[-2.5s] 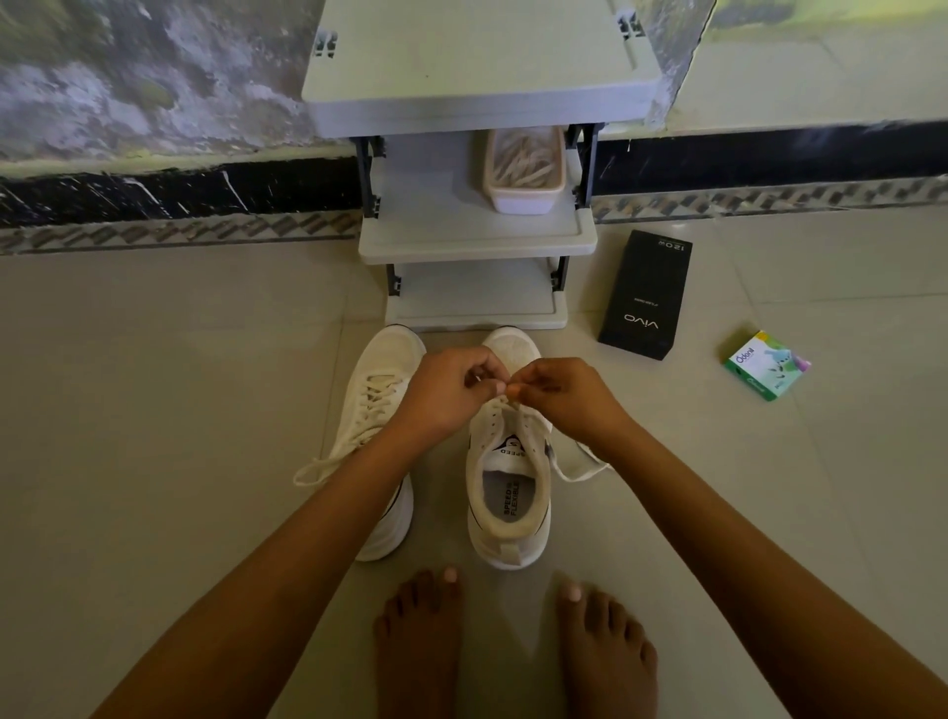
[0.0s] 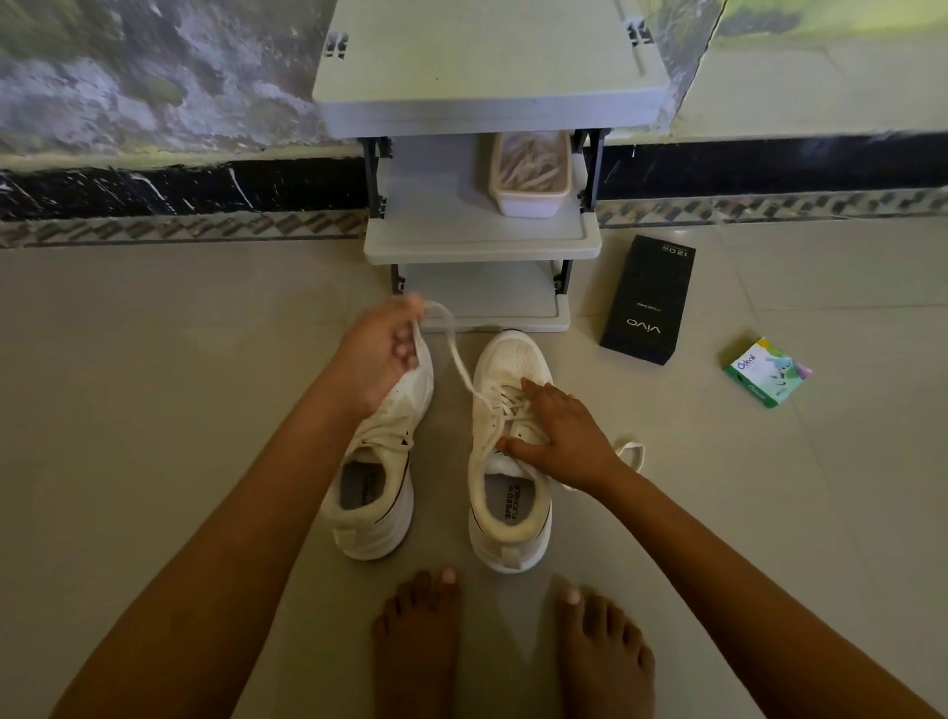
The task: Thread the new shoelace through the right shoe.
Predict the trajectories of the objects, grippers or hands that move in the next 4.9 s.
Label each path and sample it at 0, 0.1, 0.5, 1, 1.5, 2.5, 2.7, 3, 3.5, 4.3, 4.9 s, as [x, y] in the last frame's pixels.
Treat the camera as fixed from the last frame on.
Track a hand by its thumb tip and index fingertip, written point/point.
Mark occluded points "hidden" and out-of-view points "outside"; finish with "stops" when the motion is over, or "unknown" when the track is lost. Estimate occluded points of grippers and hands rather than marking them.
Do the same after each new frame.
white shoelace: hidden [478, 396] [484, 391] [492, 405] [535, 417] [532, 419] [554, 419] [569, 425] [557, 412] [584, 456] [566, 466]
right hand: [495, 439]/[522, 374] [495, 440]/[523, 373] [496, 442]/[524, 373] [502, 445]/[535, 403] [548, 428]/[541, 429] [538, 424]/[538, 428] [560, 392]/[556, 393] [587, 354]/[580, 362] [571, 356]/[557, 375] [611, 362]/[605, 389] [551, 433]/[557, 431]

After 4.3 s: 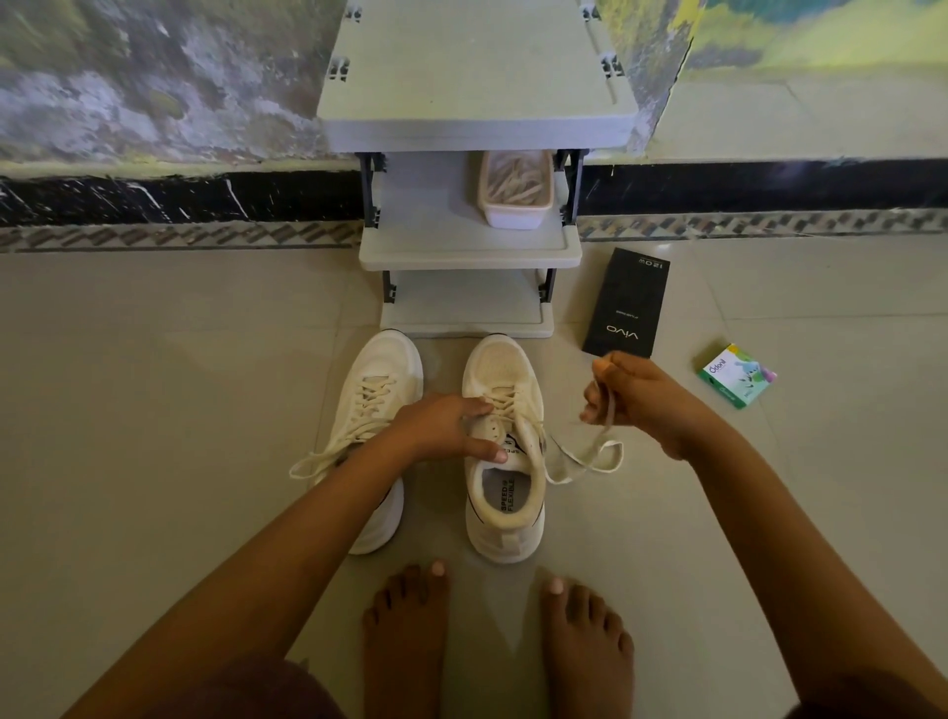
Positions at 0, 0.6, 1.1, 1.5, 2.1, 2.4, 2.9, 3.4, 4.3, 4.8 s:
white shoelace: [566, 448] [550, 461] [563, 431] [533, 383] [525, 410] [496, 398] [498, 414] [484, 413] [480, 393] [474, 402]
left hand: [505, 453]/[490, 401] [506, 453]/[490, 401] [503, 451]/[491, 400] [540, 392]/[542, 413] [473, 390]/[456, 395] [496, 386]/[497, 392] [492, 438]/[490, 415] [469, 434]/[481, 422] [433, 310]/[444, 314] [443, 307]/[447, 320]
right hand: [590, 361]/[585, 385] [536, 431]/[541, 429] [554, 376]/[544, 370] [560, 319]/[533, 294] [586, 382]/[588, 391] [496, 406]/[492, 394] [505, 415]/[503, 415] [492, 418]/[492, 427] [492, 435]/[508, 396] [492, 433]/[502, 392]

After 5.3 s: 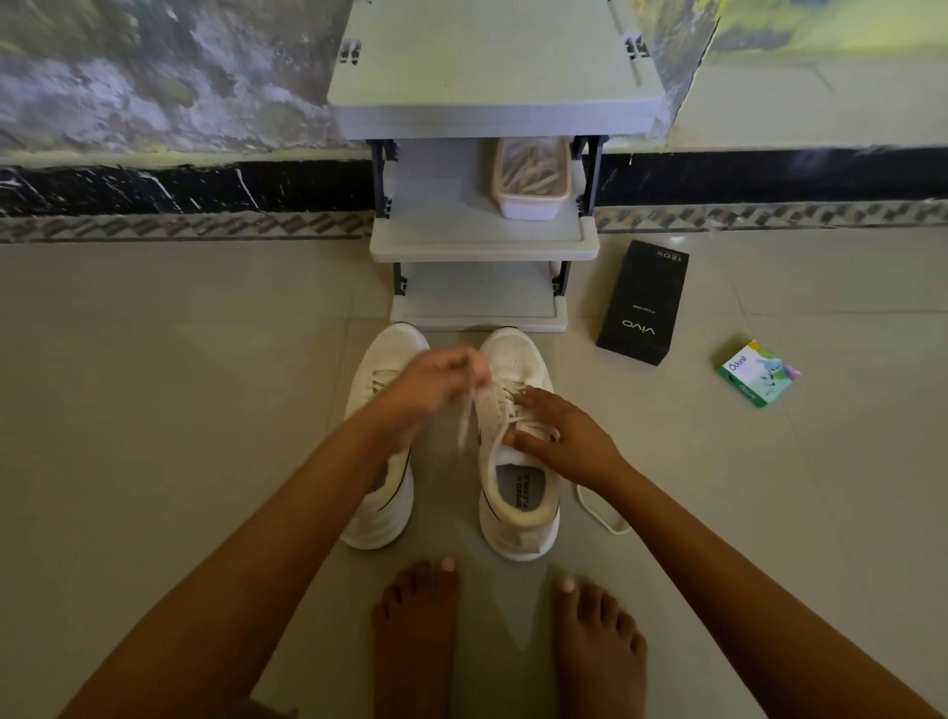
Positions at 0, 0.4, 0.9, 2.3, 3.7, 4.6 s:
white shoelace: [489, 394] [499, 393] [487, 388] [485, 362] [549, 427] [542, 428]
left hand: [481, 365]/[495, 382] [501, 395]/[488, 378] [469, 355]/[479, 378] [461, 324]/[482, 317] [541, 405]/[534, 412] [527, 411]/[525, 399]
right hand: [506, 431]/[514, 387] [506, 433]/[516, 390] [505, 428]/[519, 385] [519, 352]/[499, 352] [547, 428]/[539, 426] [542, 429]/[532, 421]

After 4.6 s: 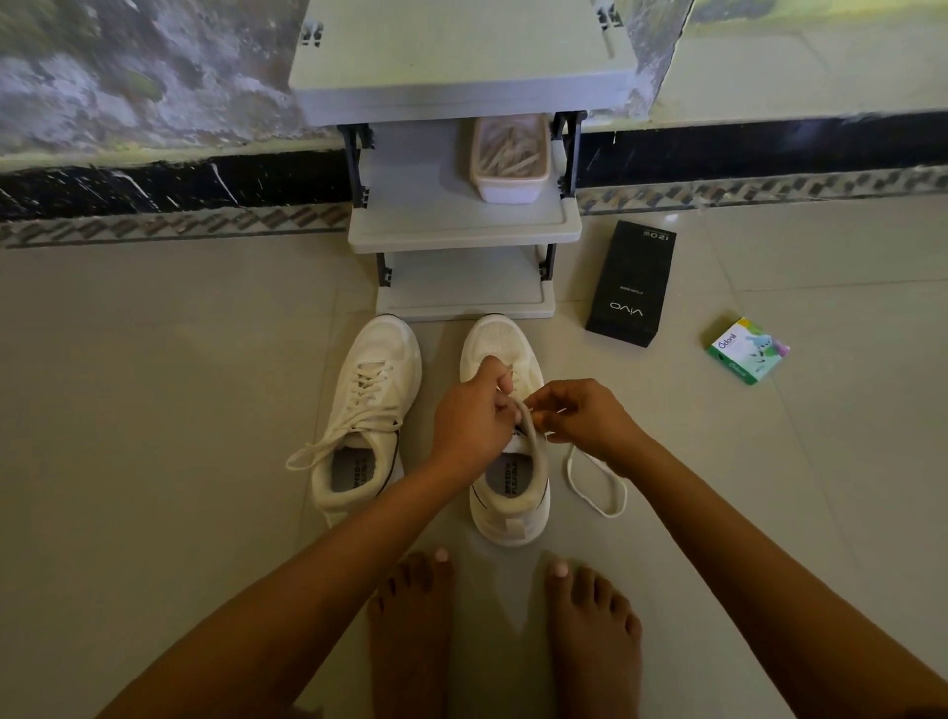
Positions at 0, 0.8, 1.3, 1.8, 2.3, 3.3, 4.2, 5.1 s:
white shoelace: [530, 415] [543, 405] [559, 382] [561, 437] [543, 425] [533, 367] [502, 402] [488, 401]
left hand: [514, 398]/[511, 386] [501, 452]/[504, 383] [502, 453]/[502, 386] [501, 453]/[500, 389] [498, 453]/[501, 386] [470, 365]/[491, 373] [504, 439]/[492, 412] [475, 420]/[481, 411]
right hand: [530, 416]/[520, 408] [541, 380]/[541, 388] [612, 295]/[599, 310] [567, 432]/[578, 447] [534, 404]/[535, 409] [575, 296]/[562, 300] [509, 409]/[505, 405] [483, 411]/[491, 427]

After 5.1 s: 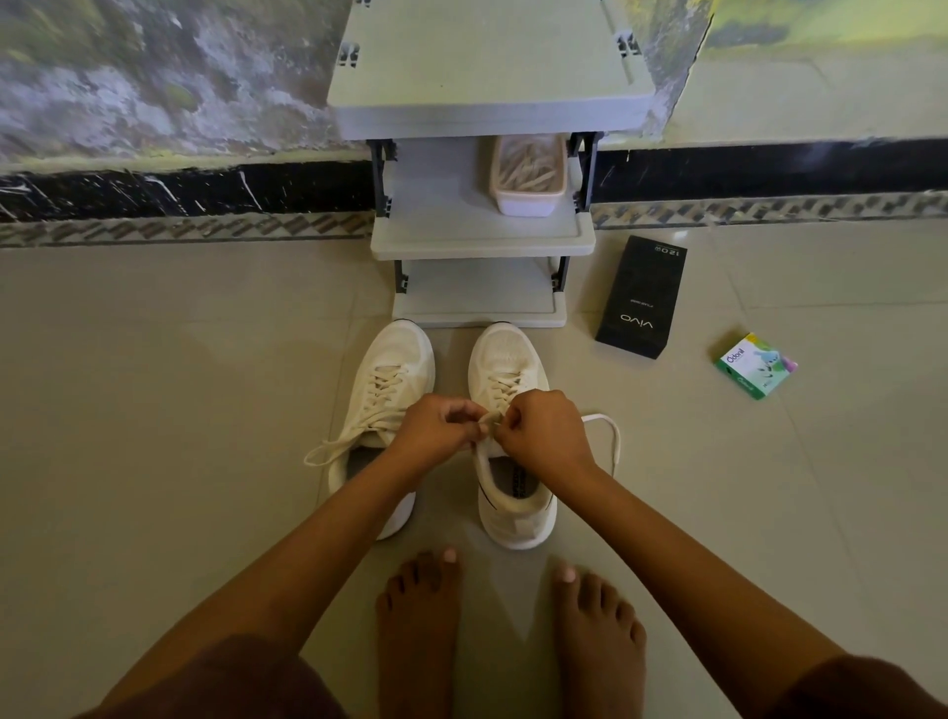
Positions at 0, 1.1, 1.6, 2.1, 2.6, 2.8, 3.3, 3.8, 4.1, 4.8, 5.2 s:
white shoelace: [501, 406] [505, 402] [481, 390] [489, 409] [520, 411] [515, 406] [497, 399] [511, 394] [510, 405] [527, 422] [525, 403]
left hand: [487, 424]/[493, 415] [497, 404]/[480, 423] [441, 367]/[438, 358] [479, 397]/[481, 397] [509, 431]/[505, 404] [472, 395]/[496, 394] [491, 395]/[486, 313] [510, 408]/[511, 404] [498, 405]/[496, 413] [529, 419]/[516, 427] [525, 408]/[518, 411]
right hand: [495, 415]/[503, 431] [504, 429]/[509, 396] [503, 428]/[510, 396] [504, 428]/[516, 409] [542, 410]/[539, 419] [539, 402]/[543, 403] [493, 384]/[493, 379] [518, 387]/[521, 387] [521, 418]/[532, 412] [534, 433]/[538, 431] [548, 427]/[531, 413]

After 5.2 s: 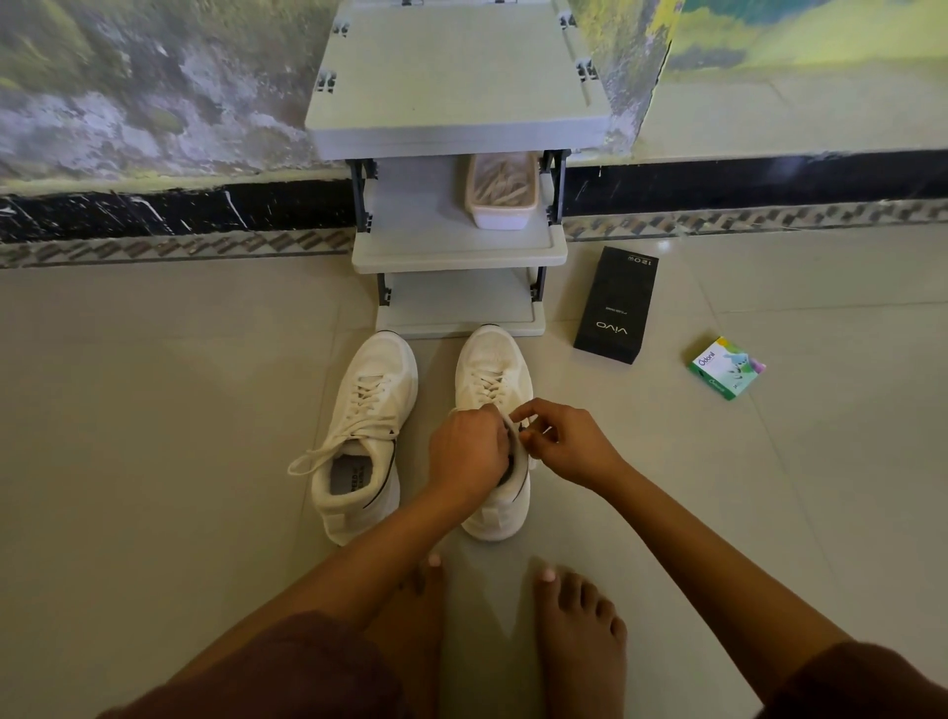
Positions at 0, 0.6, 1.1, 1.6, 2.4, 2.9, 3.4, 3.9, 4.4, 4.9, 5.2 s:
white shoelace: [504, 408] [506, 409] [536, 409] [533, 401] [508, 413] [530, 392] [506, 390] [482, 399] [488, 423] stops
left hand: [503, 412]/[497, 416] [499, 417]/[504, 426] [497, 458]/[505, 398] [493, 453]/[502, 400] [485, 415]/[488, 396] [509, 385]/[535, 378] [449, 381]/[462, 387] [475, 388]/[477, 392] [480, 450]/[479, 420] [472, 436]/[475, 428] [465, 437]/[472, 429]
right hand: [526, 430]/[509, 418] [518, 421]/[514, 423] [575, 298]/[562, 317] [541, 347]/[529, 365] [510, 400]/[508, 417] [536, 307]/[504, 313] [555, 353]/[534, 364] [482, 402]/[481, 393] [496, 444]/[495, 448] [489, 438]/[491, 452] [487, 433]/[487, 440]

